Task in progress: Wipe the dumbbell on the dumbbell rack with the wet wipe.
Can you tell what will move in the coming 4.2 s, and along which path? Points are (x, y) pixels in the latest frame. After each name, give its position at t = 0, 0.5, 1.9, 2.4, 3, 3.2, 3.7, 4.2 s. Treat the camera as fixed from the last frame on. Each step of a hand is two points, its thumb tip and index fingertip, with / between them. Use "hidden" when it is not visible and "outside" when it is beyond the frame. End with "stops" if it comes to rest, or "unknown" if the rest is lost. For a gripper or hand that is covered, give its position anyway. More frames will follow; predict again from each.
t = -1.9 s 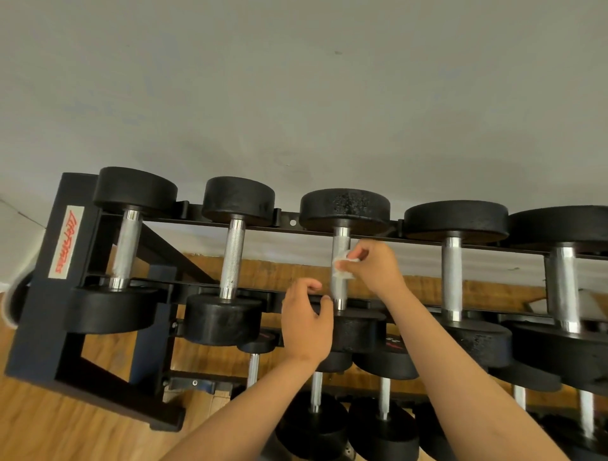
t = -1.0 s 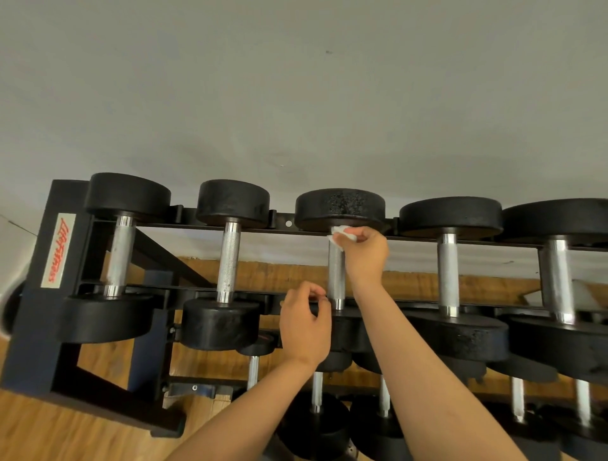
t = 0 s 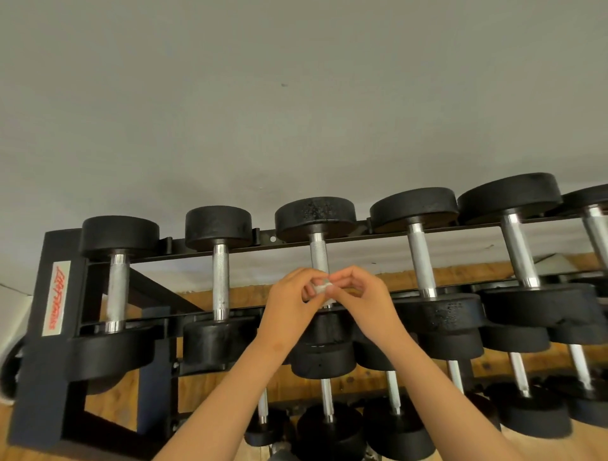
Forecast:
white wet wipe: (323, 287) (321, 295) (312, 280) (313, 274) (315, 242) (317, 238) (308, 246) (316, 296)
left hand: (330, 292)/(330, 277) (316, 304)/(315, 299) (314, 285)/(313, 283) (317, 275)/(313, 274) (318, 248)/(315, 248) (319, 240)/(316, 241) (310, 248)/(311, 248) (319, 297)/(314, 298)
right hand: (327, 287)/(328, 280) (352, 287)/(339, 295) (355, 291)/(341, 298) stops

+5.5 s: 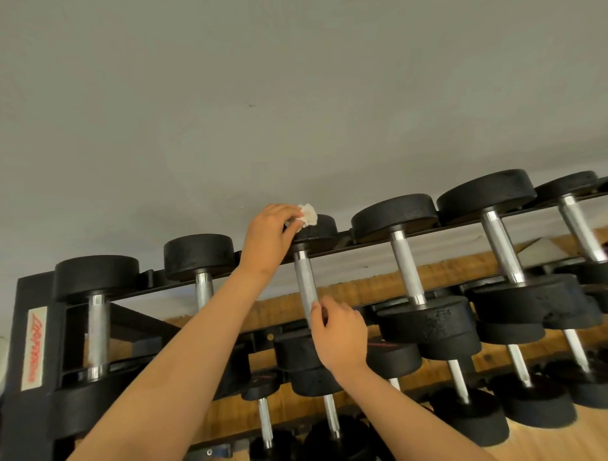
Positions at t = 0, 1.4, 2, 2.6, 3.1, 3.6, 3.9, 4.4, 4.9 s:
white wet wipe: (306, 216) (280, 225) (266, 239) (256, 236) (252, 238) (257, 248) (259, 250) (254, 231) (268, 218)
left hand: (299, 221)/(300, 210) (279, 231)/(278, 228) (265, 244)/(264, 237) (254, 239)/(254, 237) (251, 240)/(253, 239) (256, 252)/(257, 246) (257, 252)/(260, 248) (250, 236)/(256, 234) (263, 227)/(266, 219)

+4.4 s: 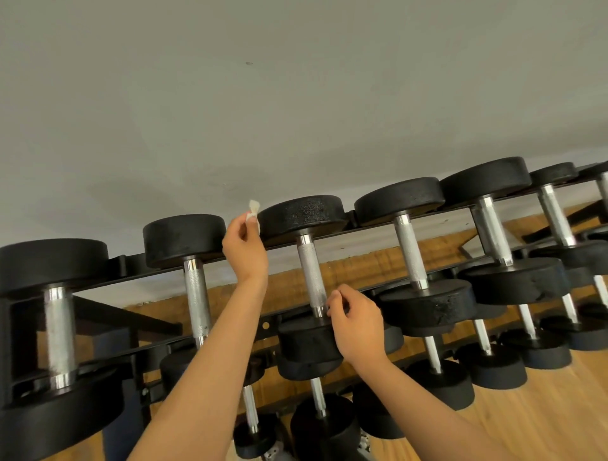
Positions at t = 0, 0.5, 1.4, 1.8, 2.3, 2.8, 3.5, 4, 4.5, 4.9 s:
white wet wipe: (254, 212) (274, 198) (322, 194) (319, 200) (302, 209) (307, 211) (324, 198) (342, 207) (342, 202) (348, 205)
left hand: (250, 218)/(255, 216) (269, 208)/(272, 199) (319, 202)/(319, 195) (316, 213)/(319, 198) (302, 228)/(292, 194) (297, 297)/(276, 300) (301, 302)/(294, 301) (301, 303)/(303, 301) stops
right hand: (335, 291)/(329, 309) (338, 291)/(331, 311) (325, 297)/(324, 311) (341, 206)/(340, 195) (313, 212)/(301, 205) (314, 217)/(308, 213) (326, 206)/(323, 201) (343, 215)/(340, 207) (348, 212)/(344, 199) (350, 214)/(348, 209)

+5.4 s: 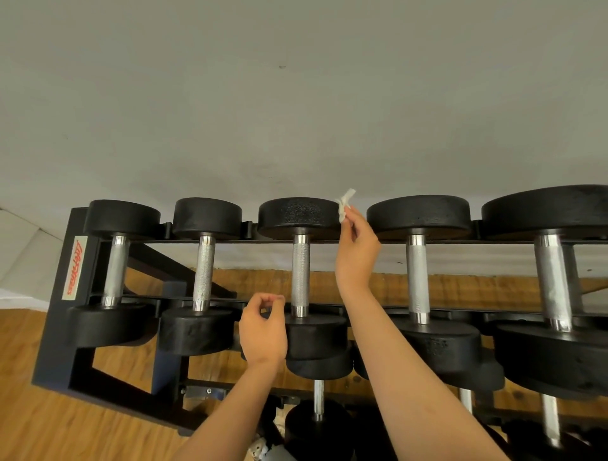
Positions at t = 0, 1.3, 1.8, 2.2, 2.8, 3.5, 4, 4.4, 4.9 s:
white wet wipe: (345, 203) (349, 225) (347, 225) (349, 216) (349, 210) (341, 212) (329, 212) (317, 207) (325, 250)
right hand: (342, 222)/(344, 206) (317, 250)/(343, 222) (316, 249)/(341, 222) (321, 248)/(344, 216) (335, 239)/(345, 208) (328, 226)/(334, 212) (328, 225)/(327, 212) (315, 220)/(316, 211) (330, 260)/(329, 252)

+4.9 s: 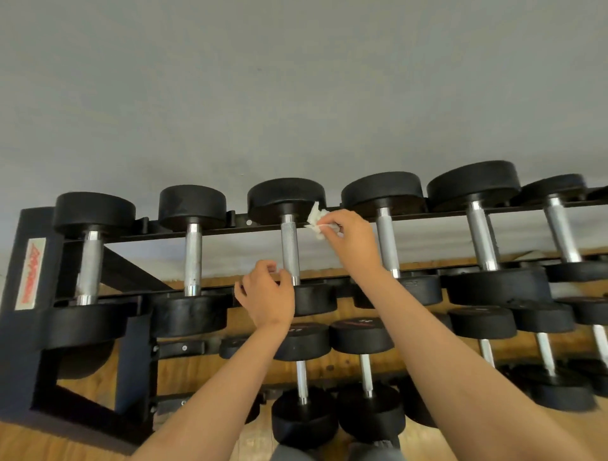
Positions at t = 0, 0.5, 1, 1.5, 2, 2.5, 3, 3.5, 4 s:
white wet wipe: (316, 220) (430, 222) (415, 297) (410, 289) (402, 280) (408, 285) (417, 296) (418, 283) (420, 277)
left hand: (281, 268)/(277, 264) (401, 252)/(395, 249) (376, 261)/(387, 266) (371, 264)/(386, 268) stops
right hand: (321, 228)/(319, 222) (434, 234)/(431, 225) (420, 315)/(419, 304) (410, 305)/(409, 295) (402, 290)/(402, 283) (408, 295)/(406, 288) (417, 306)/(416, 299) (417, 290)/(416, 286) (420, 282)/(419, 279)

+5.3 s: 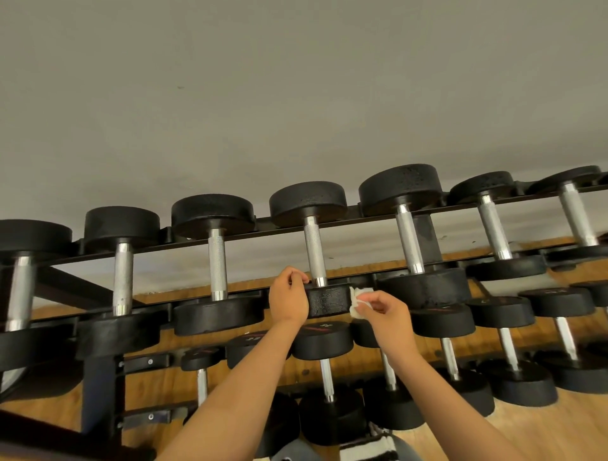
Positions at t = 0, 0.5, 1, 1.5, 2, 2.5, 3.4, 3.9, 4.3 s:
white wet wipe: (359, 300) (363, 290) (364, 294) (367, 290) (365, 288) (359, 291) (363, 278) (341, 289) (328, 287)
left hand: (295, 274)/(307, 281) (294, 275)/(307, 282) (308, 270)/(312, 274) (310, 272)/(318, 280) (322, 267)/(321, 283) (334, 273)/(328, 284) (333, 272)/(326, 284) (319, 275)/(325, 279) (323, 295)/(329, 282)
right hand: (358, 303)/(355, 298) (362, 292)/(362, 284) (363, 305)/(363, 288) (365, 303)/(365, 287) (365, 298)/(366, 285) (358, 297)/(355, 290) (359, 292)/(363, 276) (338, 309)/(338, 287) (326, 309)/(328, 283)

